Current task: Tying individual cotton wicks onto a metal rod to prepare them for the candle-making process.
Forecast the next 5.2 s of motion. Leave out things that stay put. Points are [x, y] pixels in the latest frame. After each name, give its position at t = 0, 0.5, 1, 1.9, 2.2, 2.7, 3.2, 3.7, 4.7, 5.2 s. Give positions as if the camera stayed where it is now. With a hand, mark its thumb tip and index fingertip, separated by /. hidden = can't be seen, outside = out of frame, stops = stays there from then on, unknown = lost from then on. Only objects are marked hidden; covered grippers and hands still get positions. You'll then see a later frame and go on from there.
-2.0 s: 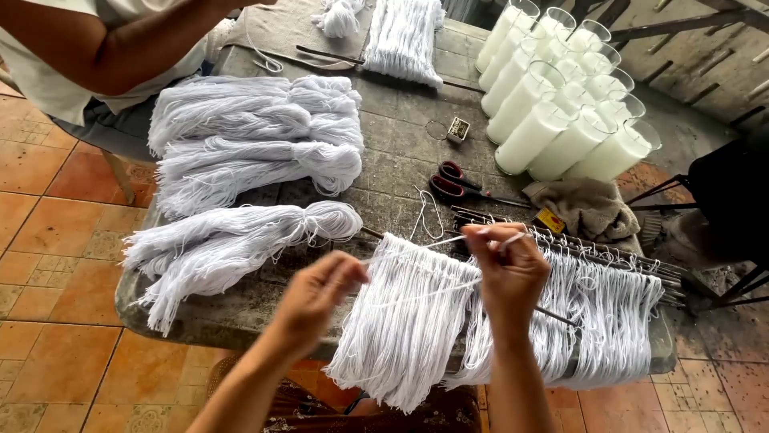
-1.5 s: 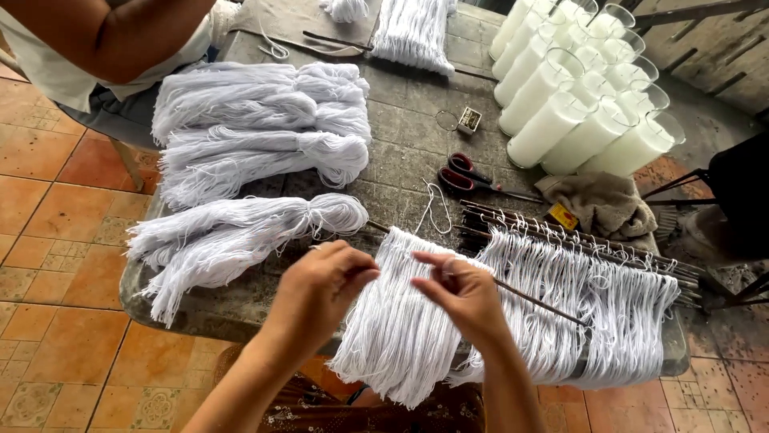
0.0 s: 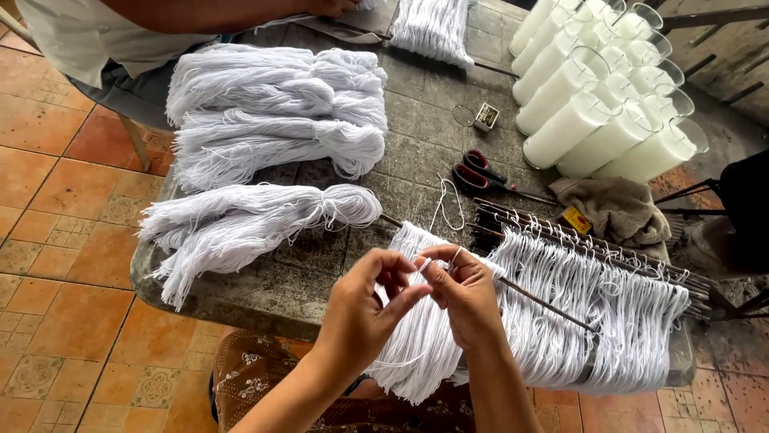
bunch of knotted white wick loops: [454, 259] [442, 265] [428, 261] [440, 254] [437, 254] [408, 262] [406, 262] [398, 259] [330, 264] [427, 250]
white cotton wick: [421, 267] [409, 269] [407, 275] [401, 267] [390, 269] [379, 270] [392, 276] [391, 270] hidden hidden
white cotton wick: hidden hidden hidden hidden hidden hidden hidden hidden [342, 248] [382, 262]
left hand: [429, 301]/[419, 292] [405, 272]/[406, 264] [392, 264]/[394, 268] [393, 266]/[390, 271] [378, 276]/[376, 277] [379, 271]/[375, 270] [391, 278]/[383, 265] [393, 295]/[350, 237] [311, 210]/[322, 215] [361, 247]/[395, 239]
right hand: [422, 266]/[422, 259] [416, 273]/[411, 273] [418, 265]/[412, 278] [395, 277]/[391, 271] [392, 271]/[393, 264] [383, 281]/[379, 279] [412, 255]/[376, 237] [424, 245]/[385, 219] [366, 280]/[366, 275] [389, 288]/[389, 275]

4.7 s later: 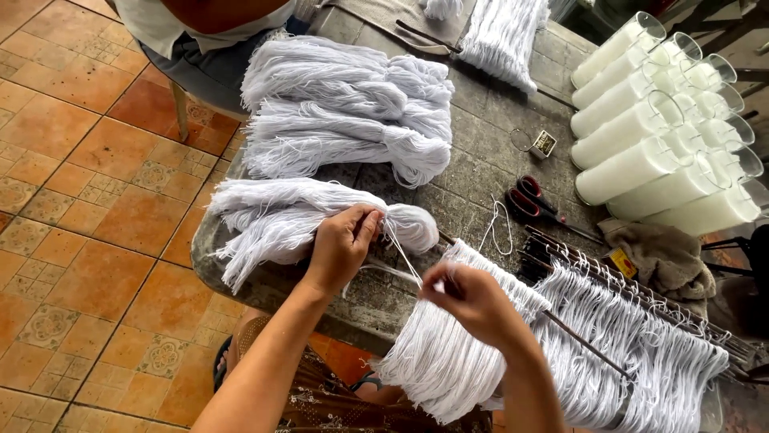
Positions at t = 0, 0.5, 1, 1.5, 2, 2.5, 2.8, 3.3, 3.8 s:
bunch of knotted white wick loops: [390, 271] [507, 276] [539, 317] [529, 317] [445, 298] [457, 304] [457, 302] [565, 285] [471, 283]
white cotton wick: [404, 256] [456, 280] [433, 285] [418, 285] [415, 304] [427, 305] [426, 297] [449, 280] [437, 296]
left hand: [377, 213]/[385, 220] [438, 263]/[467, 258] [352, 290]/[365, 277] [340, 302]/[328, 295] [411, 300]/[417, 301] [428, 305]/[425, 305] [423, 295]/[426, 285] [389, 303]/[398, 311] [432, 304]/[429, 298]
right hand: [426, 293]/[425, 288] [461, 308]/[464, 295] [531, 273]/[528, 268] [518, 270]/[518, 265] [411, 318]/[407, 311] [422, 316]/[421, 324] [421, 315]/[416, 313] [528, 272]/[531, 276] [433, 306]/[429, 288]

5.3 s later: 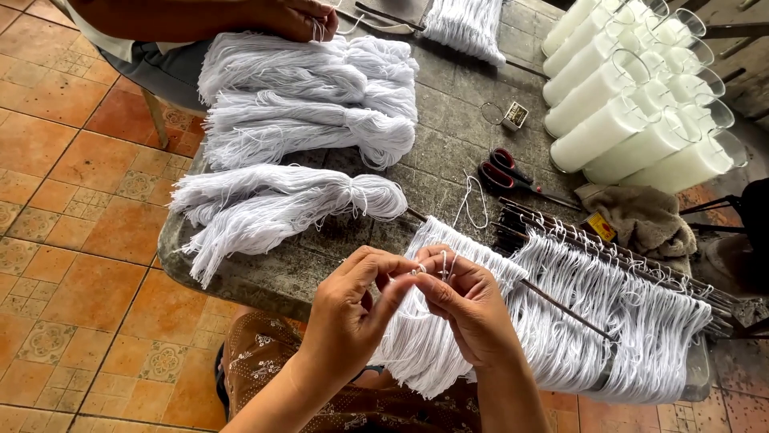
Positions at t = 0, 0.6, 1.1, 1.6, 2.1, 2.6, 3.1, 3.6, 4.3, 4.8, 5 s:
bunch of knotted white wick loops: [447, 265] [433, 264] [446, 274] [444, 261] [430, 262] [428, 265] [431, 253] [417, 197] [399, 194] [418, 267] [433, 384]
white cotton wick: [416, 271] [405, 276] [400, 270] [407, 270] [412, 270] [409, 276] [420, 256] hidden hidden hidden hidden
white cotton wick: hidden hidden hidden hidden hidden hidden hidden hidden [367, 197] [378, 246] [406, 357]
left hand: [411, 280]/[414, 271] [383, 262]/[385, 272] [377, 260]/[380, 272] [397, 280]/[388, 283] [404, 280]/[398, 260] [411, 286]/[393, 266] [340, 268]/[338, 289] [345, 204]/[350, 184] [350, 203]/[352, 188] [340, 198]/[354, 183] [346, 198]/[359, 182]
right hand: [421, 282]/[422, 279] [420, 279]/[414, 279] [424, 277]/[413, 273] [406, 284]/[408, 292] [450, 251]/[393, 234] [460, 249]/[408, 226] [515, 227]/[497, 218] [391, 202]/[392, 190] [378, 204]/[385, 205] [418, 301]/[434, 304] [469, 399]/[516, 392]

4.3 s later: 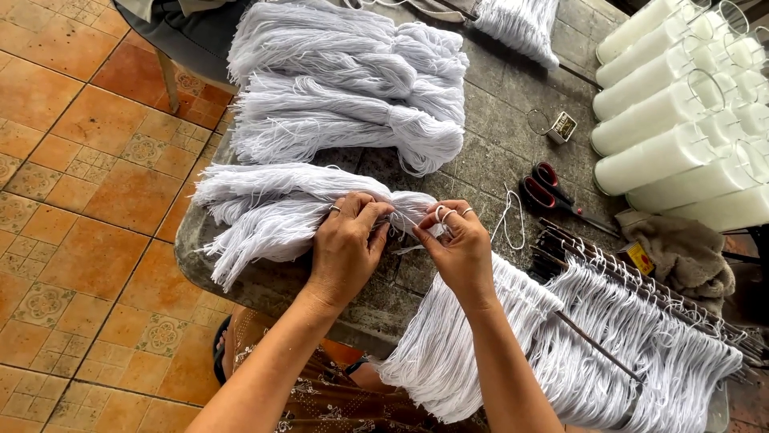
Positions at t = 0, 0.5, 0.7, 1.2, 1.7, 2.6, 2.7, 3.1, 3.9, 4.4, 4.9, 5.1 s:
bunch of knotted white wick loops: [441, 220] [463, 315] outside [581, 306] [564, 294] [437, 318] [460, 322] [661, 330] [498, 330] [558, 384] [535, 347] [534, 346]
white cotton wick: [406, 220] [416, 281] [439, 414] [494, 311] [426, 299] [417, 322] [425, 322] [507, 295] [443, 337] [449, 412] [446, 370] [488, 372]
left hand: [386, 225]/[391, 210] [374, 216]/[393, 201] [382, 217]/[398, 202] [423, 324]/[451, 301] [320, 280]/[322, 274] [407, 313]/[397, 312] [433, 327]/[426, 306] [392, 316]/[408, 326] [432, 359]/[433, 354] [492, 406]/[500, 395] [486, 398]/[481, 406] [502, 414]/[485, 399]
right hand: [416, 228]/[424, 230] [460, 354]/[478, 360] outside [535, 314]/[546, 306] [534, 298]/[539, 298] [421, 341]/[427, 336] [424, 341]/[425, 332] [609, 290]/[620, 308] [460, 342]/[462, 333] [505, 413]/[510, 397] [501, 364]/[501, 358] [500, 359]/[504, 351]

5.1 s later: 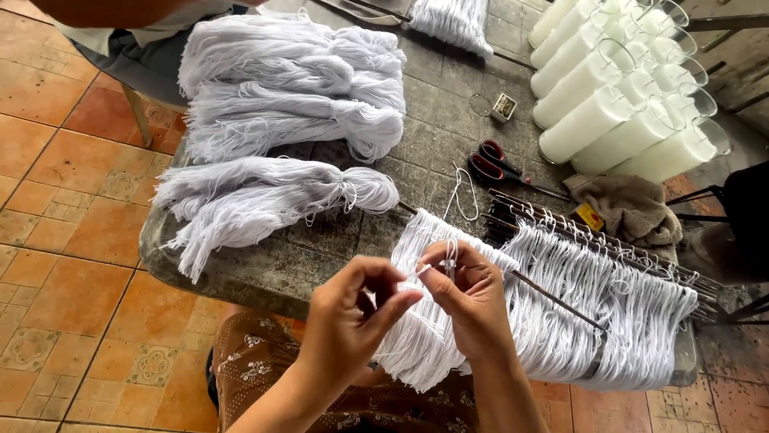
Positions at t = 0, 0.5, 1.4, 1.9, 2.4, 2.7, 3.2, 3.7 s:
bunch of knotted white wick loops: [451, 256] [438, 265] [432, 267] [444, 261] [441, 250] [426, 260] [437, 250] [427, 247]
white cotton wick: [411, 281] [414, 275] [400, 271] [405, 275] [404, 265] [403, 264] [422, 257] [421, 250]
left hand: [420, 309]/[407, 302] [400, 271]/[401, 262] [382, 260]/[377, 254] [387, 275]/[382, 266] [384, 279]/[392, 265] [397, 259]/[405, 243] [415, 270]/[413, 258] [378, 280]/[381, 295]
right hand: [423, 273]/[426, 266] [421, 283]/[417, 278] [415, 278]/[411, 278] [422, 272]/[419, 270] [393, 287]/[393, 285] [426, 274]/[403, 248] [479, 248]/[435, 214] [474, 243]/[454, 223]

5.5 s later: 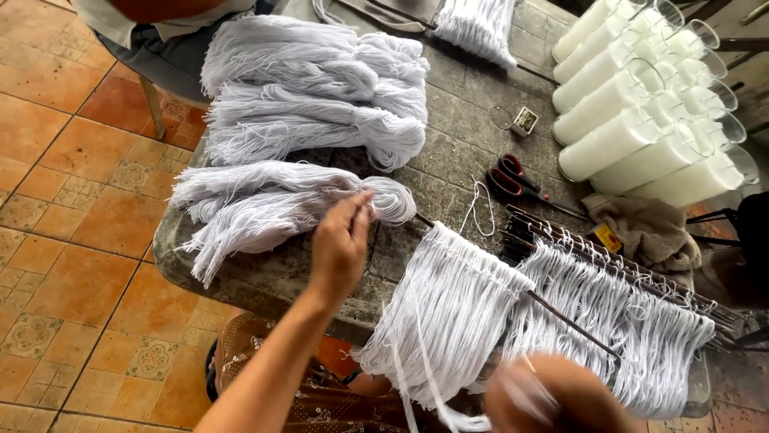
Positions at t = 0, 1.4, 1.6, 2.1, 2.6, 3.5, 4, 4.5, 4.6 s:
bunch of knotted white wick loops: hidden [402, 279] [436, 287] [512, 349] [463, 274] [489, 287] [476, 293] [465, 293] [469, 298]
white cotton wick: hidden [376, 287] [401, 300] [437, 273] [433, 297] [444, 317] [459, 305] [446, 302] [445, 302]
left hand: [373, 215]/[380, 195] [366, 288]/[355, 285] [418, 317]/[416, 274] [363, 273]/[364, 268] [425, 326]/[421, 325] [473, 359]/[457, 356] [450, 309]/[462, 301] [431, 290]/[427, 296] [429, 290]/[427, 295]

